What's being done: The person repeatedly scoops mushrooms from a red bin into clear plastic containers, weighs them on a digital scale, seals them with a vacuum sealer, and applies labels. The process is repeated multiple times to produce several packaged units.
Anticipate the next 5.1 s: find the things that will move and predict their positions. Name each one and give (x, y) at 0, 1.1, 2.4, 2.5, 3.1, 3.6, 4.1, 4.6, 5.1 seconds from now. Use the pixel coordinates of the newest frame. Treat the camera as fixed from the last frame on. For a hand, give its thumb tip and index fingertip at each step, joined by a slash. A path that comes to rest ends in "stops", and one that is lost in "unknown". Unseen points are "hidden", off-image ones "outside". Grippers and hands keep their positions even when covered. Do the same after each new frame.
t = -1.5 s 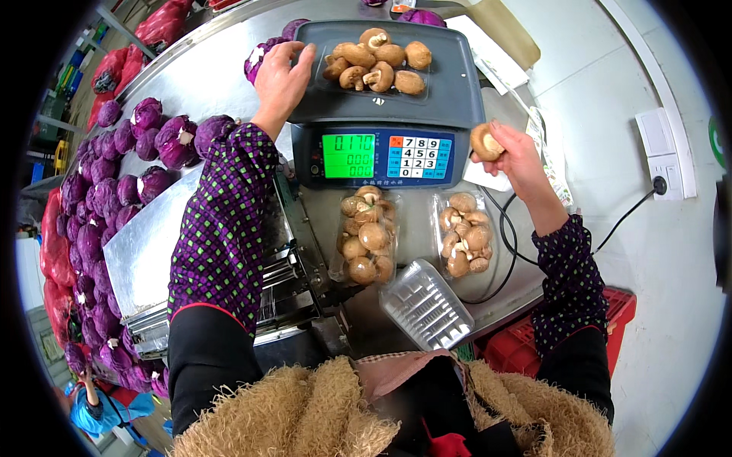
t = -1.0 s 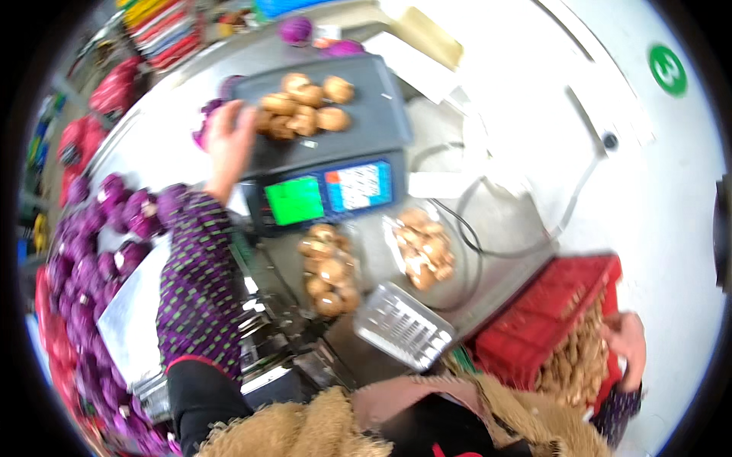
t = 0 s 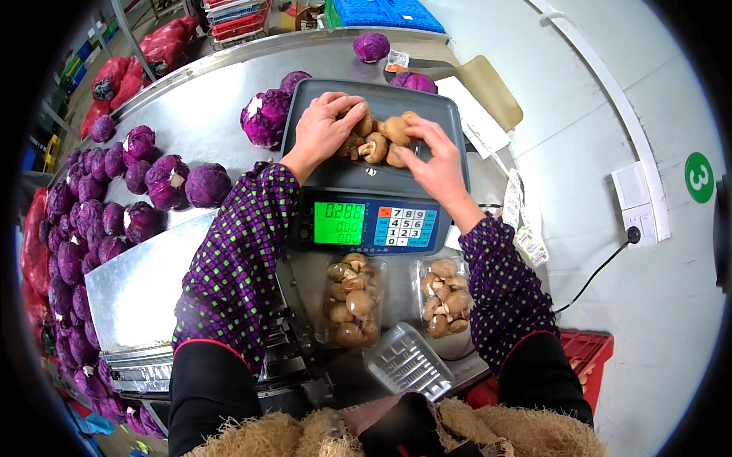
clear tray of large brown mushrooms: (375, 137) (375, 137) (375, 137) (375, 137) (375, 137) (388, 150) (387, 155) (179, 280) (159, 316)
left hand: (364, 108)/(361, 102) (363, 114)/(359, 111) (373, 127)/(366, 112) (374, 127)/(367, 112) (374, 127)/(367, 112) (375, 122)/(368, 111) (363, 108)/(357, 108) (131, 243)/(141, 240) (170, 324)/(146, 302)
right hand: (404, 147)/(412, 132) (386, 162)/(374, 145) (410, 148)/(426, 130) (410, 156)/(425, 137) (426, 140)/(431, 134) (424, 122)/(427, 130) (423, 134)/(428, 128) (192, 237)/(201, 210) (147, 273)/(151, 235)

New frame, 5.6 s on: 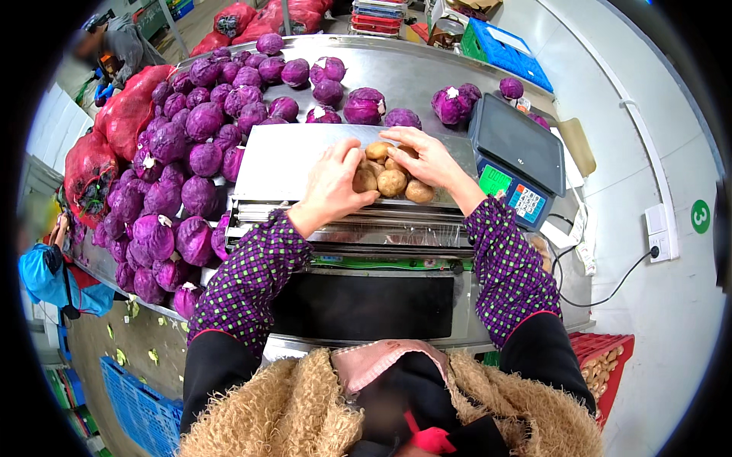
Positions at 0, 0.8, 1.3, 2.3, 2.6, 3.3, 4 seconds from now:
clear tray of large brown mushrooms: (384, 173) (376, 167) (369, 169) (372, 178) (369, 184) (372, 286) (375, 354)
sheet of clear plastic wrap: hidden hidden hidden (374, 154) (377, 170) (372, 290) (383, 356)
left hand: (371, 189)/(363, 156) (361, 161)/(342, 123) (302, 193)/(286, 180) (329, 139)/(334, 139) (322, 148)/(327, 161) (300, 294)/(294, 287) (256, 341)/(258, 353)
right hand: (388, 155)/(380, 137) (394, 137)/(383, 124) (459, 189)/(465, 187) (412, 149)/(411, 151) (412, 150)/(413, 150) (446, 297)/(444, 286) (464, 342)/(461, 350)

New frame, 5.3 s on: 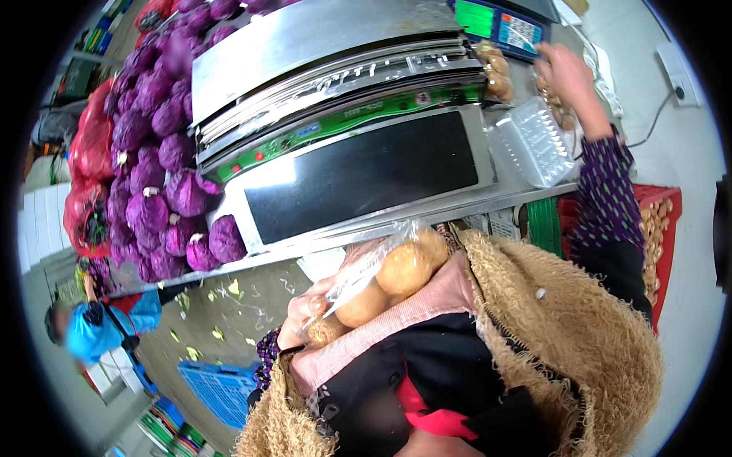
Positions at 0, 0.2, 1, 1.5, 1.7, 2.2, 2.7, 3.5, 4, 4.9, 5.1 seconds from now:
clear tray of large brown mushrooms: (377, 283) (371, 283) (583, 128) (581, 120) (595, 129) (605, 117) stops
wrapped tray of small brown mushrooms: (555, 101) (555, 101) (555, 101) (555, 101) (555, 101) (568, 101) (592, 95) stops
long strip of printed labels: (603, 80) (603, 80) (603, 80) (603, 80) (603, 80) (603, 80) (600, 84) (568, 104) (573, 99) (573, 139) (586, 132)
sheet of clear plastic wrap: (375, 276) (369, 276) (589, 130) (582, 121) (595, 129) (601, 119) stops
left hand: (308, 289)/(364, 271) (305, 289)/(363, 269) (557, 55)/(551, 72) (583, 97)/(569, 80) (584, 109)/(579, 81) (563, 124)/(554, 83) (558, 154)/(557, 122) (588, 130)/(577, 104) (573, 118)/(552, 78) (567, 173)/(600, 166) (585, 185)/(590, 149)
right hand: (529, 56)/(524, 41) (434, 231)/(402, 202) (606, 235)/(615, 220) (610, 296)/(620, 285) (617, 283)/(629, 272) (627, 136)/(624, 121) (608, 99)/(612, 92) (601, 99)/(587, 90) (607, 138)/(604, 127) (581, 127)/(570, 120) (600, 145)/(600, 140)

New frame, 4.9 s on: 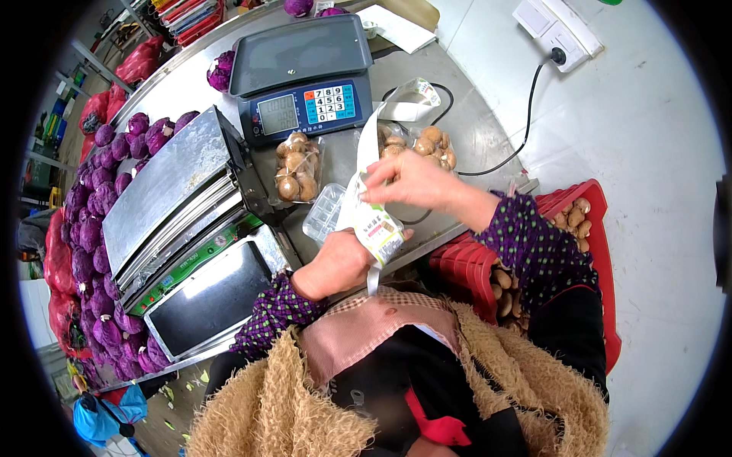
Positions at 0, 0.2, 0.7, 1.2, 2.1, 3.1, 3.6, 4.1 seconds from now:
long strip of printed labels: (372, 217) (359, 215) (377, 190) (360, 176) (367, 225) (357, 184) (335, 194) (358, 215)
white and green product label: hidden hidden hidden hidden hidden (373, 199) (451, 156) (445, 167)
left hand: (377, 255)/(413, 234) (365, 279)/(384, 225) (379, 243)/(388, 223) (344, 148)/(358, 156) (372, 193)/(380, 195) (350, 159)/(358, 164) (306, 162)/(320, 168) (337, 188)/(347, 196)
right hand: (369, 204)/(367, 194) (377, 225)/(377, 218) (391, 155)/(375, 147) (375, 193)/(383, 195) (389, 194)/(387, 174) (374, 210)/(363, 179) (457, 158)/(456, 157) (449, 170)/(458, 169)

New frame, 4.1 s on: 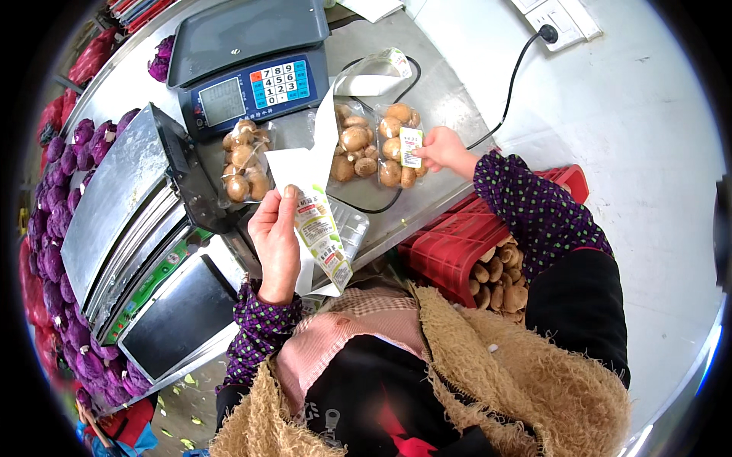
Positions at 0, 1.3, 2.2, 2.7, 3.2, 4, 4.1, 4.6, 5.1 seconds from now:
wrapped tray of brown mushrooms: (246, 162) (246, 162) (246, 162) (246, 162) (246, 162) (246, 162) (246, 162) (239, 165) (442, 77)
long strip of printed labels: (315, 217) (325, 237) (300, 205) (312, 214) (297, 228) (311, 245) (311, 247) (288, 245) (272, 167)
white and green product label: hidden hidden hidden hidden (249, 193) (234, 171) (233, 170) (228, 163) (453, 73)
left hand: (288, 189)/(301, 195) (323, 211)/(326, 210) (298, 195)/(299, 189) (306, 219)/(308, 214) (300, 252)/(296, 245) (315, 271)/(311, 261) (316, 271)/(311, 260) (289, 260)/(280, 245) (279, 116)/(268, 112)
right hand: (414, 150)/(424, 147) (336, 202)/(323, 191) (347, 140)/(347, 124) (326, 160)/(320, 139) (266, 161)/(261, 156) (234, 164)/(228, 147) (233, 158)/(229, 143) (246, 128)/(253, 135) (458, 47)/(450, 52)

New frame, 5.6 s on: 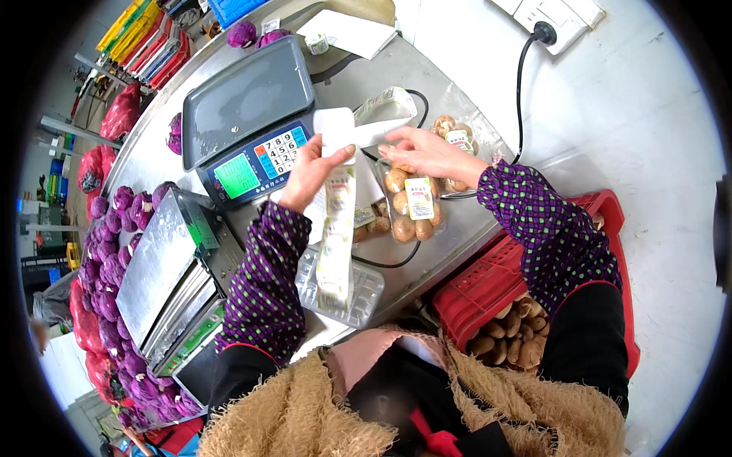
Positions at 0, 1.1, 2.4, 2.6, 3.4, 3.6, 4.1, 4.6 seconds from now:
clear tray of large brown mushrooms: (413, 202) (413, 202) (413, 202) (413, 202) (413, 202) (403, 201) (460, 143) (490, 134)
wrapped tray of brown mushrooms: (460, 143) (460, 143) (448, 164) (450, 168) (455, 149) stops
wrapped tray of small brown mushrooms: (368, 213) (368, 213) (368, 213) (368, 213) (350, 205) (349, 210) (387, 185) (424, 171)
long strip of printed labels: (336, 206) (330, 224) (287, 221) stops
white and green product label: (420, 198) (420, 198) (420, 198) (420, 198) (420, 198) (411, 202) (463, 138) (478, 143)
white and green product label: (364, 214) (364, 214) (364, 214) (364, 214) (348, 208) (353, 215) (400, 188) (436, 174)
white and green product label: (459, 142) (459, 142) (451, 161) (458, 164) (466, 145) (466, 145) hidden hidden
sheet of clear plastic wrap: (413, 202) (413, 202) (413, 202) (413, 202) (413, 202) (403, 201) (460, 143) (490, 135)
left hand: (349, 147)/(343, 137) (280, 152)/(282, 157) (440, 204)/(437, 207) (449, 257)/(449, 255) (349, 206)/(322, 201) (344, 204)/(333, 210) (389, 177)/(387, 170) (423, 168)/(399, 175)
right hand: (386, 148)/(391, 143) (317, 228)/(318, 226) (451, 152)/(466, 159) (451, 151)/(465, 159) (411, 192)/(436, 160) (387, 208)/(418, 169) (450, 112)/(451, 101) (481, 105)/(485, 95)

